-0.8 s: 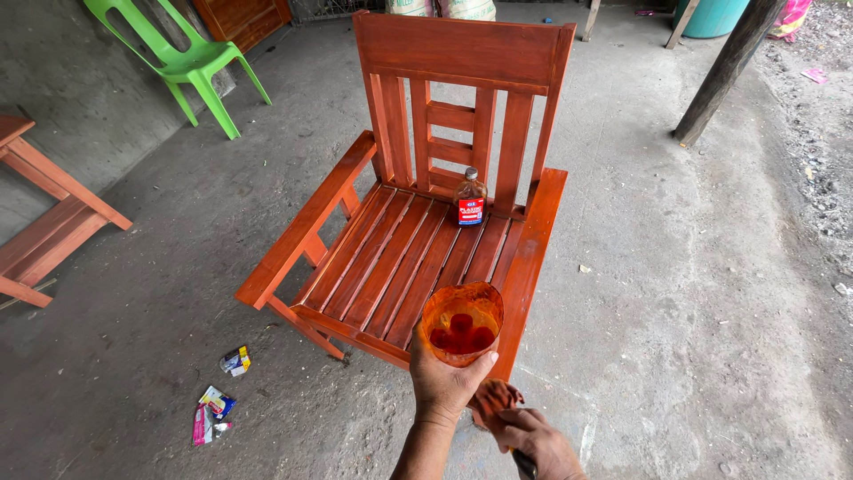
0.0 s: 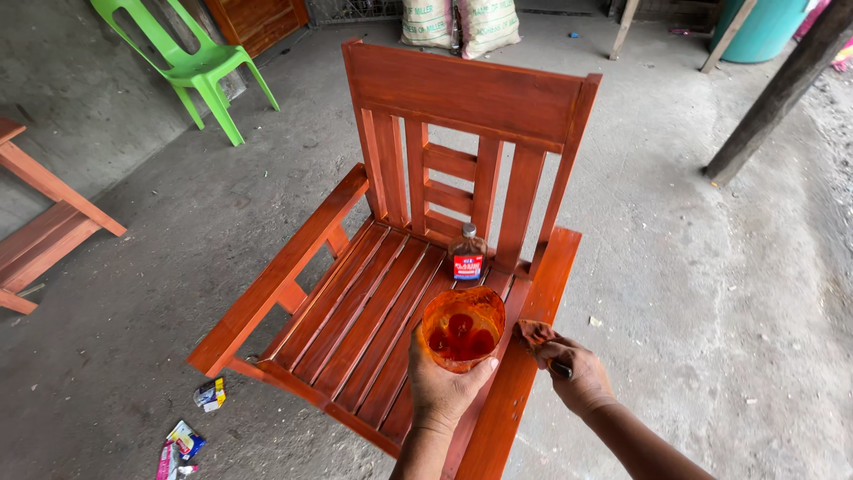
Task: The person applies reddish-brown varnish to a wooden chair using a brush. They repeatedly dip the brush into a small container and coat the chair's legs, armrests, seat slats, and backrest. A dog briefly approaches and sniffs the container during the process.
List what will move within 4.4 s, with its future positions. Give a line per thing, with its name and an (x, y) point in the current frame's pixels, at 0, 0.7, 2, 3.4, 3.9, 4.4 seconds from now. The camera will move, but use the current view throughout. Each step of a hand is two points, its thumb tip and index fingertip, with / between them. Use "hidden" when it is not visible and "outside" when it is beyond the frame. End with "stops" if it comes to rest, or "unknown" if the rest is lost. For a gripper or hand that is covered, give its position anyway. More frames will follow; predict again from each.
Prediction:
cut plastic varnish cup: (462, 328) (471, 306) (440, 311) (392, 392) outside outside
cloth-wrapped brush with yellow and black handle: (545, 349) (535, 343) (532, 356) (529, 317) outside (410, 400)
left hand: (493, 360)/(443, 317) (502, 335)/(451, 298) (476, 327)/(421, 304) (441, 395)/(368, 396) outside outside
right hand: (554, 363)/(545, 363) (540, 357)/(531, 357) (532, 354)/(534, 342) (523, 321)/(523, 325) outside (416, 421)/(414, 405)

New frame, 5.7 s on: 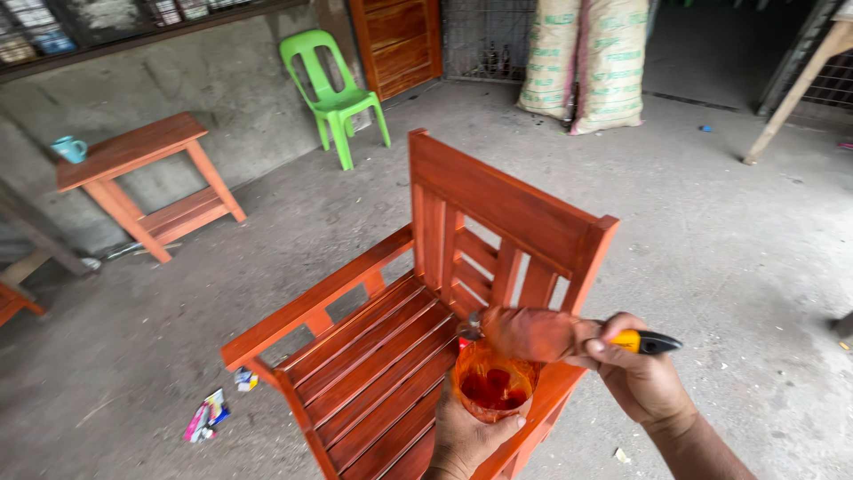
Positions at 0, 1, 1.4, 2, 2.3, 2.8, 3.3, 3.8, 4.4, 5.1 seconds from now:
cut plastic varnish cup: (494, 381) (506, 336) (518, 349) (508, 347) (513, 343) (518, 324) (515, 299) (491, 282) (492, 274) (467, 258)
cloth-wrapped brush with yellow and black handle: (573, 337) (623, 330) (618, 379) (603, 386) (616, 374) (668, 292) (662, 224) (653, 217) (638, 235) (561, 205)
left hand: (520, 416)/(483, 362) (525, 370)/(497, 323) (534, 384)/(510, 338) (524, 380)/(501, 336) (529, 377)/(504, 329) (536, 360)/(507, 310) (537, 333)/(505, 285) (511, 315)/(484, 273) (511, 304)/(482, 264) (488, 287)/(455, 247)
right hand: (591, 343)/(599, 340) (643, 344)/(645, 342) (630, 381)/(639, 384) (602, 382)/(610, 386) (621, 368)/(630, 370) (671, 287)/(680, 287) (658, 234)/(657, 232) (649, 224)/(650, 233) (635, 250)/(635, 250) (568, 225)/(562, 222)

